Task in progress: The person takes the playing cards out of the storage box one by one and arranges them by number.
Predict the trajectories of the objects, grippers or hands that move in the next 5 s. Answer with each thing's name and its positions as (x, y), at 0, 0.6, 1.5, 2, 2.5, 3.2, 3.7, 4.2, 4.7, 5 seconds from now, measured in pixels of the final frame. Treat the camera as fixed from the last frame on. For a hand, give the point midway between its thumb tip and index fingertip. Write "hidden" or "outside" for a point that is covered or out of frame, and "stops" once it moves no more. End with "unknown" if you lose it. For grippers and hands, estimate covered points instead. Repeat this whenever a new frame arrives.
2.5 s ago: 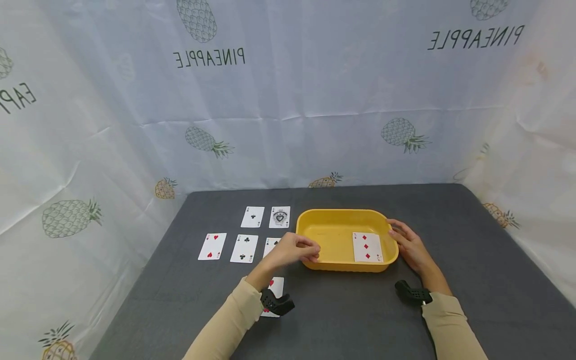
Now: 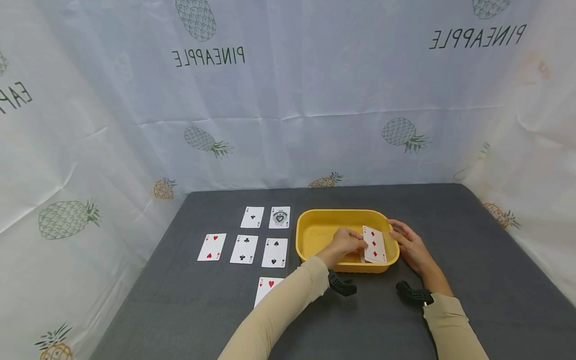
three of diamonds card: (374, 245) (363, 240) (364, 234) (355, 231) (339, 227) (310, 231) (283, 238) (259, 252) (240, 273) (235, 280)
left hand: (368, 246) (358, 246) (357, 238) (347, 235) (329, 231) (298, 235) (270, 243) (247, 259) (227, 281) (223, 288)

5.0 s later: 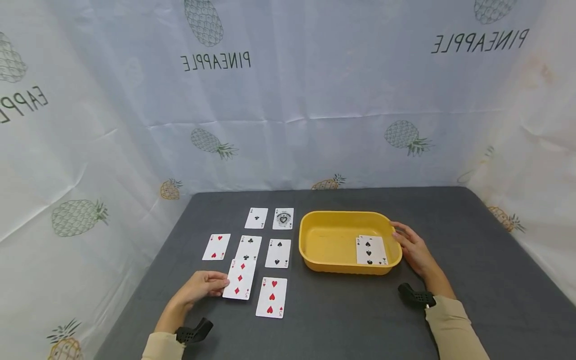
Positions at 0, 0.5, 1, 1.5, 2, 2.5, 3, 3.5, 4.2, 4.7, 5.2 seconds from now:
left hand: (227, 287) (223, 297) (221, 298) (220, 298) (221, 291) (236, 277) (264, 264) (295, 257) (332, 244) (354, 244) (359, 248)

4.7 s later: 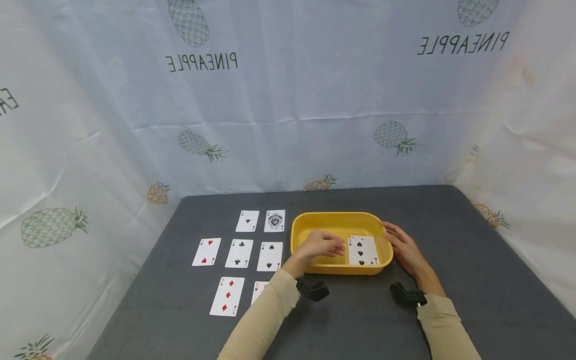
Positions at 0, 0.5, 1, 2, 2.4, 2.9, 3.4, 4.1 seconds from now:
three of spades card: (364, 250) (364, 250) (365, 250) (367, 247) (362, 241) (348, 237) (324, 238) (283, 236)
left hand: (346, 245) (351, 248) (355, 251) (361, 250) (355, 242) (340, 239) (314, 238) (272, 239)

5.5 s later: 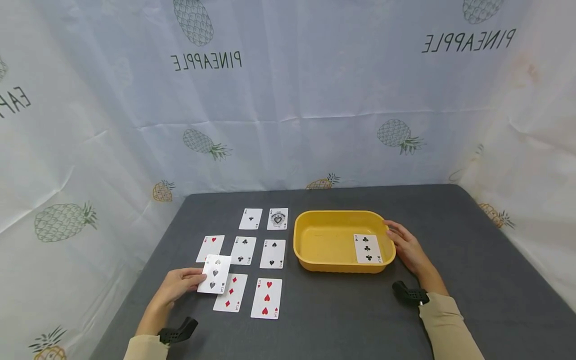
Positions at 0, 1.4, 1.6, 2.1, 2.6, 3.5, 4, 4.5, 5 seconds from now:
three of spades card: (214, 274) (195, 290) stops
left hand: (200, 279) (179, 297) (181, 297) (183, 289) (208, 271) (261, 250) (282, 242) (306, 238) (340, 244)

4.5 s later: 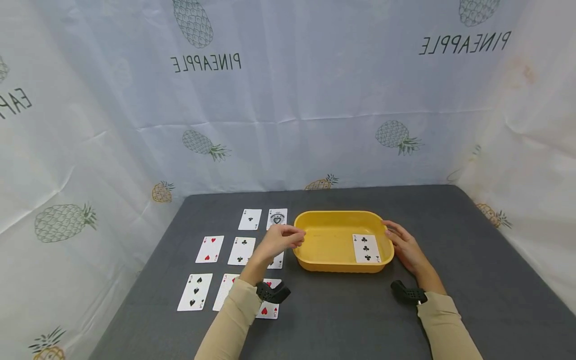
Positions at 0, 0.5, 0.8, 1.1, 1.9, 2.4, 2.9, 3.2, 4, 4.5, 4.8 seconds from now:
three of clubs card: (366, 248) (366, 248) (366, 248) (366, 248) (369, 247) (369, 246) (368, 237) (359, 233) (316, 228) (292, 226) (271, 228)
left hand: (305, 238) (338, 244) (348, 243) (352, 244) (363, 248) (363, 250) (360, 241) (351, 235) (305, 230) (281, 228) (258, 231)

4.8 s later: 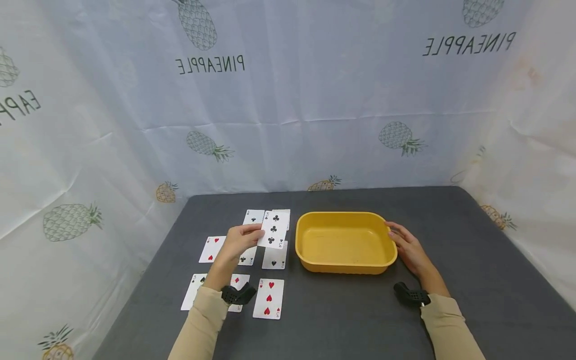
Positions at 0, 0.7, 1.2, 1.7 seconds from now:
three of clubs card: (274, 229) (240, 238) (210, 250) (194, 259)
left hand: (260, 232) (226, 241) (197, 254) (180, 262)

